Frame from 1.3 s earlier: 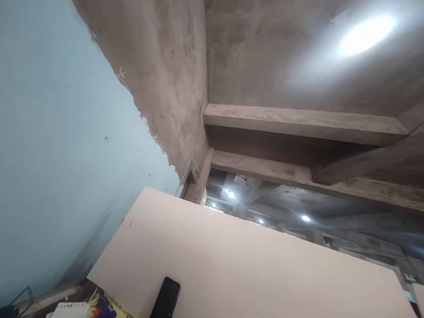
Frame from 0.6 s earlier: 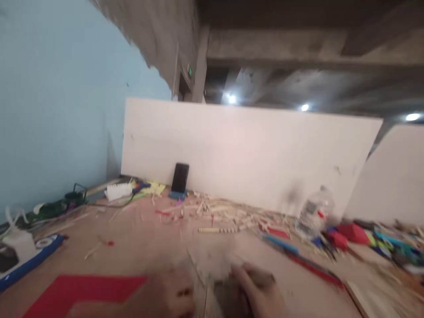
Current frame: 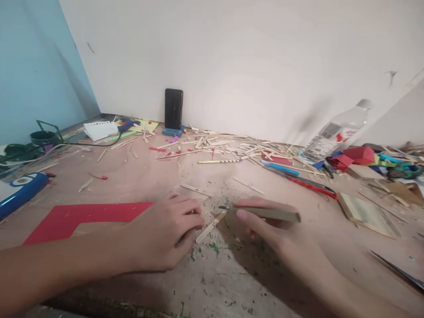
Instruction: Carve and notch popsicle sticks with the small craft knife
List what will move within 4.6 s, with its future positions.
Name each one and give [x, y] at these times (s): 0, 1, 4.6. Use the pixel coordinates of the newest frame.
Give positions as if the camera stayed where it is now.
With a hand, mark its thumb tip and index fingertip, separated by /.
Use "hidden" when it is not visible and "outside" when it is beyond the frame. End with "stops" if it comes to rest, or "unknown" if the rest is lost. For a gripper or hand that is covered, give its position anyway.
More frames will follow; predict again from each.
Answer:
wooden-handled craft knife: [262, 213] [250, 213] hidden
right hand: [234, 207]/[232, 206] [226, 210]/[232, 232] unknown

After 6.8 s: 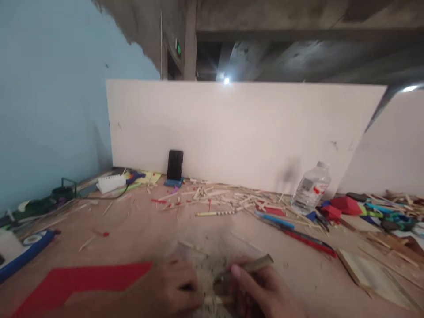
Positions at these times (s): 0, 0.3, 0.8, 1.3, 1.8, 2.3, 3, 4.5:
wooden-handled craft knife: [246, 269] [242, 271] [238, 274] [240, 281] [241, 282] [242, 291] [245, 301] [244, 293]
notched popsicle stick: [217, 300] [212, 297] [212, 301] [203, 298] [205, 299] [205, 304] [205, 305] [211, 317]
left hand: [195, 303]/[198, 309] [186, 297]/[200, 307] [186, 299]/[201, 309] outside outside/[210, 280] outside/[212, 278] outside/[212, 280] [190, 311]/outside
right hand: [231, 259]/[230, 284] [222, 267]/[222, 273] [215, 272]/[224, 297] [217, 284]/[219, 291] [219, 284]/[218, 284] [220, 294]/[213, 299] [223, 297]/[213, 300] [217, 304]/[218, 307]

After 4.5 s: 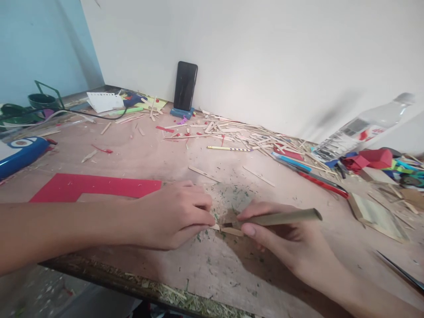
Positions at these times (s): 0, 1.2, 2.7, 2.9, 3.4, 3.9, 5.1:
wooden-handled craft knife: [274, 219] [272, 226] [272, 224] [270, 222] [268, 232] [265, 211] [293, 223]
left hand: [206, 223]/[211, 231] [212, 234]/[211, 236] [212, 237]/[213, 236] [211, 233]/[213, 235] [209, 232]/[213, 234] [211, 232]/[214, 235] [209, 225]/[216, 232]
right hand: [239, 223]/[237, 225] [238, 228]/[235, 237] [236, 226]/[235, 235] [236, 224]/[235, 236] [233, 230]/[229, 240] [232, 217]/[235, 229] [246, 219]/[246, 231]

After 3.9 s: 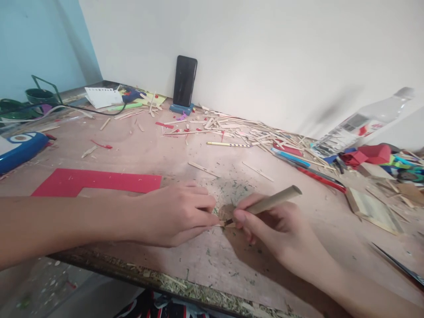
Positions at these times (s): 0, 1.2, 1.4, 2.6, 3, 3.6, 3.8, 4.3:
wooden-handled craft knife: [264, 204] [291, 214] [287, 212] [264, 216] [280, 218] [292, 216] [285, 224] [295, 217]
notched popsicle stick: [227, 223] [228, 223] [228, 223] [227, 227] [231, 232] [226, 233] [227, 220] [219, 199]
left hand: [211, 225]/[213, 229] [209, 218]/[215, 225] [208, 216]/[214, 225] [209, 221]/[207, 227] [211, 222]/[207, 225] [209, 221]/[206, 226] [210, 223]/[208, 228] [206, 200]/[214, 206]
right hand: [231, 210]/[234, 222] [245, 212]/[245, 223] [247, 210]/[249, 228] [231, 219]/[229, 226] [239, 218]/[242, 233] [249, 214]/[249, 224] [243, 219]/[241, 226] [252, 207]/[248, 216]

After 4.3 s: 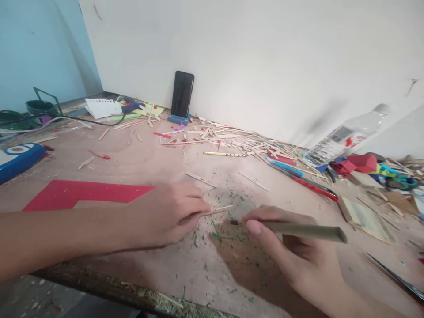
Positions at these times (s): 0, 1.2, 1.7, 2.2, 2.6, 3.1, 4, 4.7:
wooden-handled craft knife: [289, 229] [270, 240] [271, 236] [268, 234] [266, 233] [270, 237] [261, 224] [263, 227]
notched popsicle stick: [216, 210] [225, 239] stops
left hand: [203, 212]/[211, 217] [205, 257]/[206, 261] [207, 259]/[206, 267] [205, 256]/[205, 263] [206, 255]/[206, 262] [207, 257]/[203, 264] [210, 262]/[206, 268] [211, 261]/[205, 265]
right hand: [247, 219]/[245, 228] [237, 240]/[232, 249] [235, 237]/[232, 246] [234, 237]/[229, 246] [232, 236]/[233, 247] [234, 238]/[229, 246] [234, 230]/[236, 244] [234, 236]/[230, 241]

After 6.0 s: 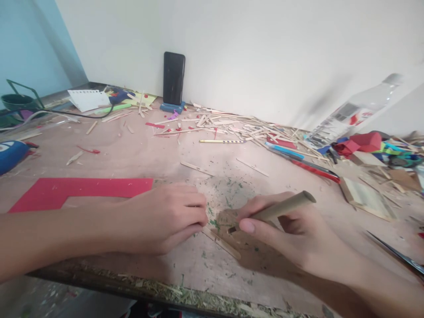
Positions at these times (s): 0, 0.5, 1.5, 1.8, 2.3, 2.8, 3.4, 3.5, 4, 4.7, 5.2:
wooden-handled craft knife: [272, 211] [276, 209] [274, 204] [275, 214] [273, 223] [273, 227] [251, 215] [236, 204] [218, 208] [210, 192] [214, 199]
notched popsicle stick: [221, 243] [219, 257] [219, 235] [215, 235] [223, 252] [220, 254] [219, 258] [219, 258] [218, 248] [217, 235] [217, 237]
left hand: [204, 222]/[201, 231] [202, 241]/[194, 249] [204, 243]/[203, 251] [197, 236]/[223, 234] [204, 266]/[226, 223] [204, 236]/[198, 243] [241, 248]/[220, 247] [239, 237]/[229, 241] [229, 236]/[221, 233] [229, 216]/[219, 215] [230, 221]/[221, 220]
right hand: [237, 220]/[240, 232] [239, 217]/[238, 222] [245, 209]/[243, 212] [247, 228]/[243, 224] [241, 235]/[247, 230] [245, 238]/[246, 240] [225, 235]/[234, 232] [233, 219]/[234, 213] [232, 244]/[229, 253] [237, 231]/[237, 243] [232, 238]/[231, 247]

